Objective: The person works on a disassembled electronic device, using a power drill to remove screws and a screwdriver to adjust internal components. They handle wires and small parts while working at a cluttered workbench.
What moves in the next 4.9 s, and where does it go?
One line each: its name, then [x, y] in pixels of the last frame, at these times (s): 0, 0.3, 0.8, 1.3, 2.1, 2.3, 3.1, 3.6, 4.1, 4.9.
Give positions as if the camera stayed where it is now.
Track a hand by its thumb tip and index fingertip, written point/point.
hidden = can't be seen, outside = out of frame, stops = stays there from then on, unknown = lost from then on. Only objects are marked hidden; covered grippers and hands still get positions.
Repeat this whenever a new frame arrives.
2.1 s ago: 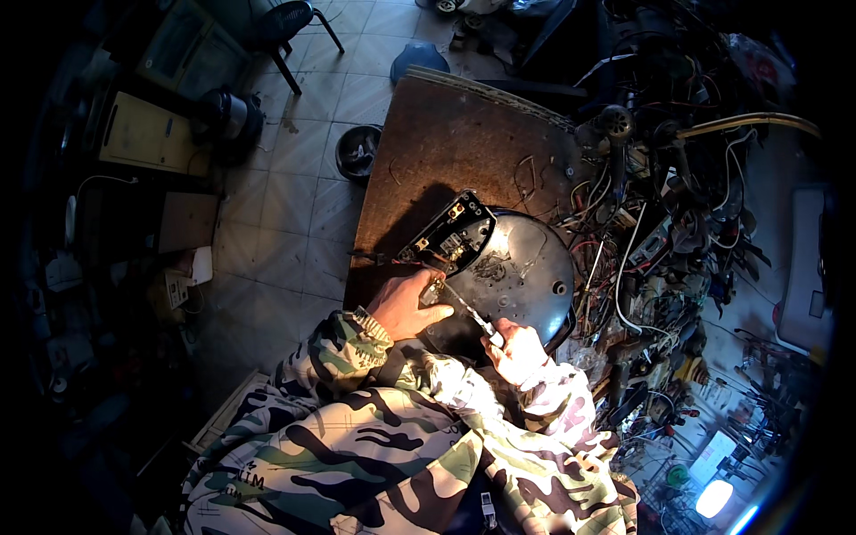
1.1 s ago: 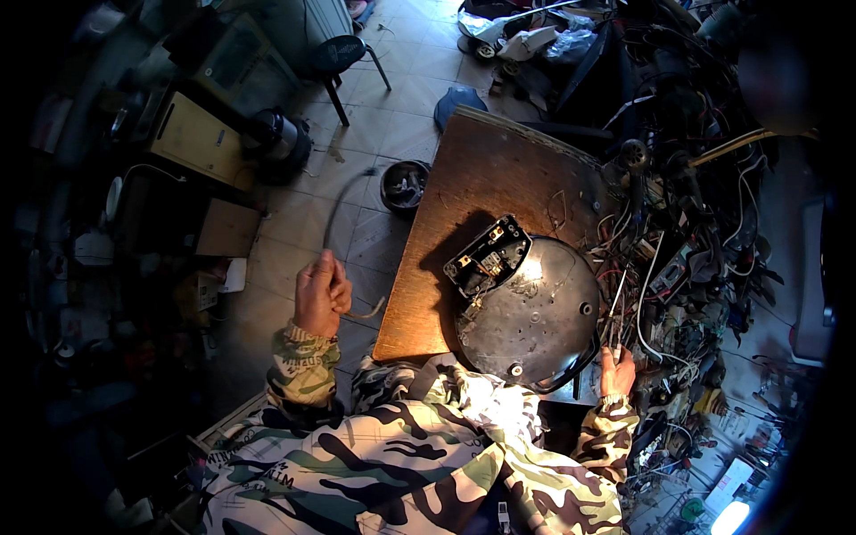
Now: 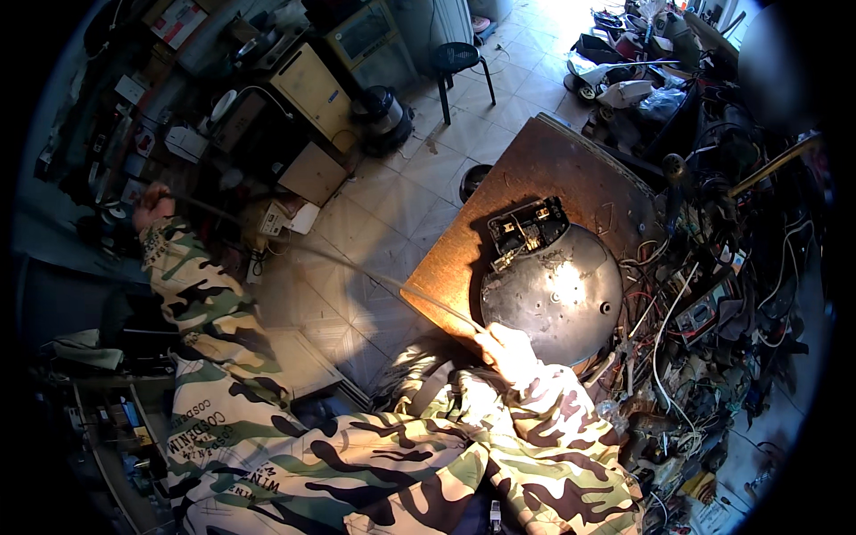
black power cord: [328, 255] [336, 288] [376, 176] [258, 246] [234, 215] [228, 220] [214, 206] [245, 200] [310, 215] [355, 223]
left hand: [136, 193]/[138, 201] [135, 229]/[135, 235] [198, 209]/[200, 213] [289, 250]/[299, 228] [222, 168]/[227, 166] [216, 176]/[217, 173] [231, 199]/[238, 191] [253, 209]/[253, 197] [310, 231]/[306, 211] [346, 245]/[344, 220]
right hand: [477, 339]/[483, 347] [504, 340]/[501, 346] [548, 199]/[528, 199] [385, 105]/[372, 113] [303, 150]/[299, 155] [290, 158]/[287, 166] [229, 188]/[234, 183] [255, 193]/[258, 188] [320, 218]/[321, 209] [365, 228]/[362, 224]

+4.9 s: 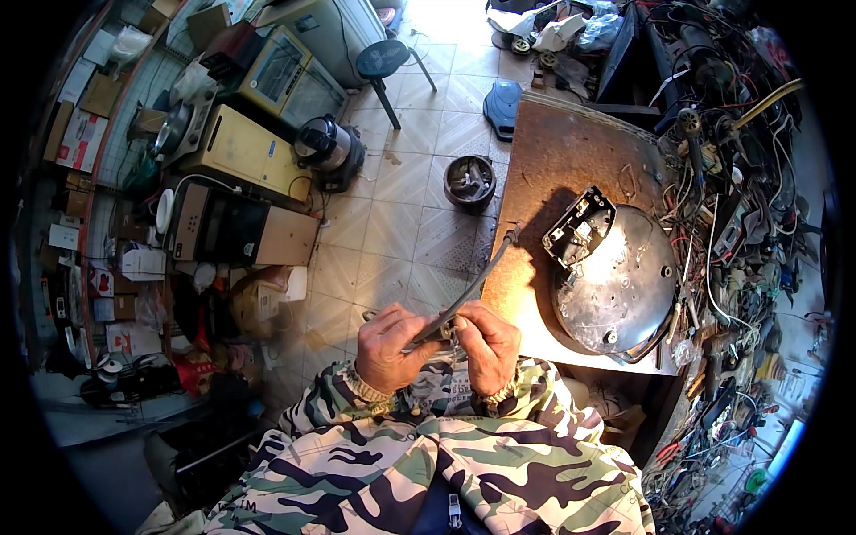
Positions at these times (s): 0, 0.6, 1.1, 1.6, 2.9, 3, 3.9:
black power cord: [441, 318] [398, 289] [408, 305] [413, 311] [407, 309] [407, 310] [380, 301]
left hand: [438, 341]/[428, 321] [394, 311]/[415, 304] [411, 333]/[418, 322] [418, 338]/[415, 321] [411, 339]/[415, 321] [411, 340]/[415, 322] [396, 309]/[424, 285]
right hand: [460, 321]/[452, 317] [434, 320]/[429, 299] [422, 315]/[422, 313] [427, 312]/[424, 323] [426, 330]/[416, 318] [426, 332]/[416, 319] [425, 344]/[417, 324]

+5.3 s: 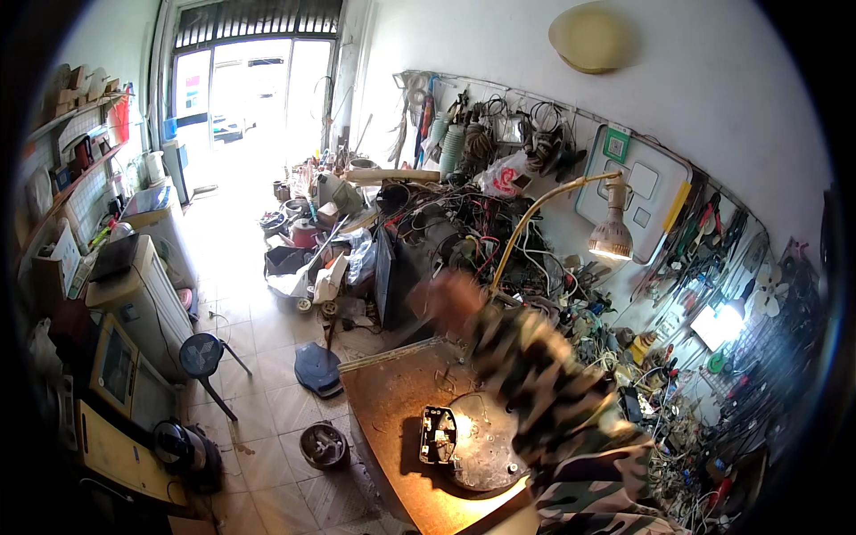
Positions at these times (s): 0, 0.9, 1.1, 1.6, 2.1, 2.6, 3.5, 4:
metal scissors: [543, 417] [543, 417] [543, 417] [543, 417] [543, 417] [538, 412] [520, 427] [483, 452]
left hand: [290, 529]/[297, 531] [363, 498]/[364, 499] [403, 484]/[400, 482] [449, 467]/[436, 463] [449, 469]/[441, 465] [445, 472]/[435, 470] [451, 467]/[437, 461] [453, 467]/[440, 461]
right hand: [414, 293]/[415, 285] [496, 511]/[494, 510] [511, 488]/[505, 478] [600, 463]/[581, 473] [465, 461]/[463, 456] [534, 430]/[551, 401] [528, 445]/[524, 435] [504, 468]/[497, 461]

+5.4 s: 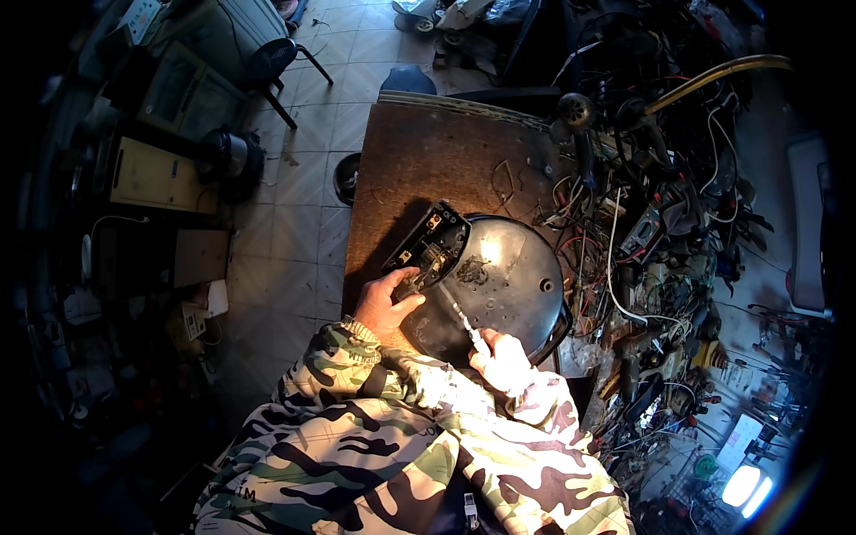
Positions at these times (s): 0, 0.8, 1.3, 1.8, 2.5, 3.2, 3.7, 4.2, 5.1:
metal scissors: [464, 321] [450, 328] [452, 329] [468, 320] [498, 359] [563, 376] [589, 317] [589, 333] [589, 333]
small black switch part: [404, 290] [409, 295] [412, 295] [394, 284] [456, 182] hidden hidden hidden hidden
left hand: [421, 296]/[417, 273] [422, 304]/[420, 280] [428, 306]/[421, 285] [408, 289]/[404, 274] [469, 194]/[456, 175] [378, 220]/[376, 212] [348, 316]/[339, 329] [388, 317]/[376, 308] [383, 288]/[373, 277]
right hand: [473, 355]/[475, 342] [457, 354]/[460, 346] [459, 355]/[462, 349] [474, 354]/[476, 338] [483, 392]/[487, 379] [539, 380]/[550, 383] [581, 316]/[593, 317] [546, 347]/[553, 341] [615, 356]/[633, 354]

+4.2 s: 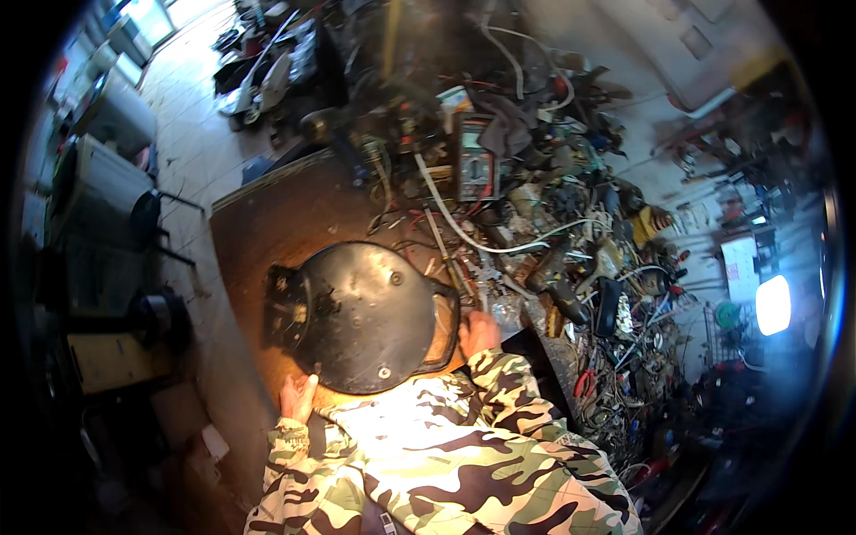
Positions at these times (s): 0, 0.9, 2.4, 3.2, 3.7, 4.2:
cordless power drill: [552, 273] [552, 273] [304, 303] [274, 309] [270, 262] [262, 264]
round black electric griddle: [358, 317] [358, 317] [334, 316] [337, 312] [352, 317] [358, 319]
left hand: [314, 379]/[303, 377] [300, 358]/[294, 354] [276, 308]/[280, 304] [291, 296]/[303, 287] [304, 299]/[309, 288] [308, 300]/[313, 288]
right hand: [463, 326]/[467, 317] [542, 292]/[557, 278] [342, 338]/[342, 308] [321, 341]/[318, 306] [314, 279]/[312, 254] [304, 280]/[309, 260]

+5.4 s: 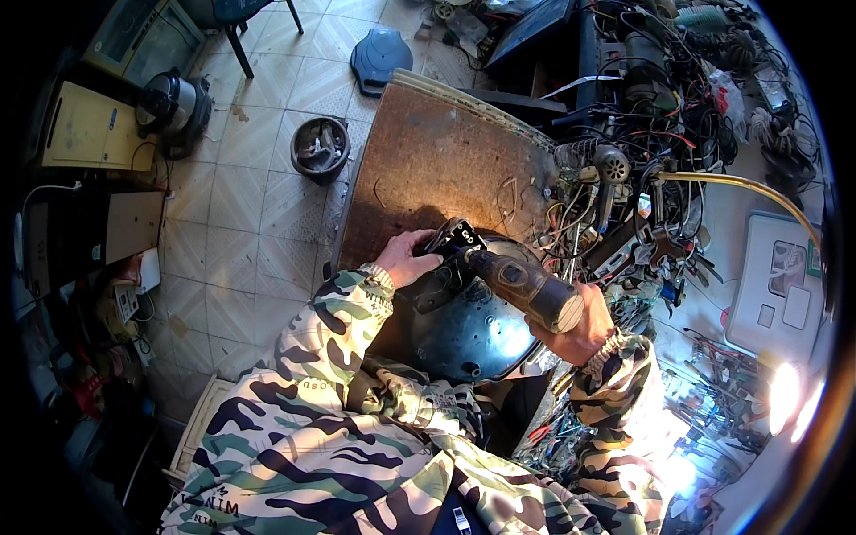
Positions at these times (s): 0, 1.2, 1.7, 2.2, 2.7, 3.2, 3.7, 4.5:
cordless power drill: [527, 286] [516, 275] [515, 276] [522, 296] [495, 318] [495, 318] [469, 331] [473, 332]
left hand: [438, 260]/[437, 236] [431, 262]/[429, 238] [435, 241]/[434, 231] stops
right hand: [531, 319]/[537, 307] [525, 304]/[527, 287] [520, 304]/[528, 292] [521, 332]/[526, 314] [501, 346]/[503, 326] [497, 348]/[497, 327] [484, 352]/[493, 327] [486, 358]/[503, 333]

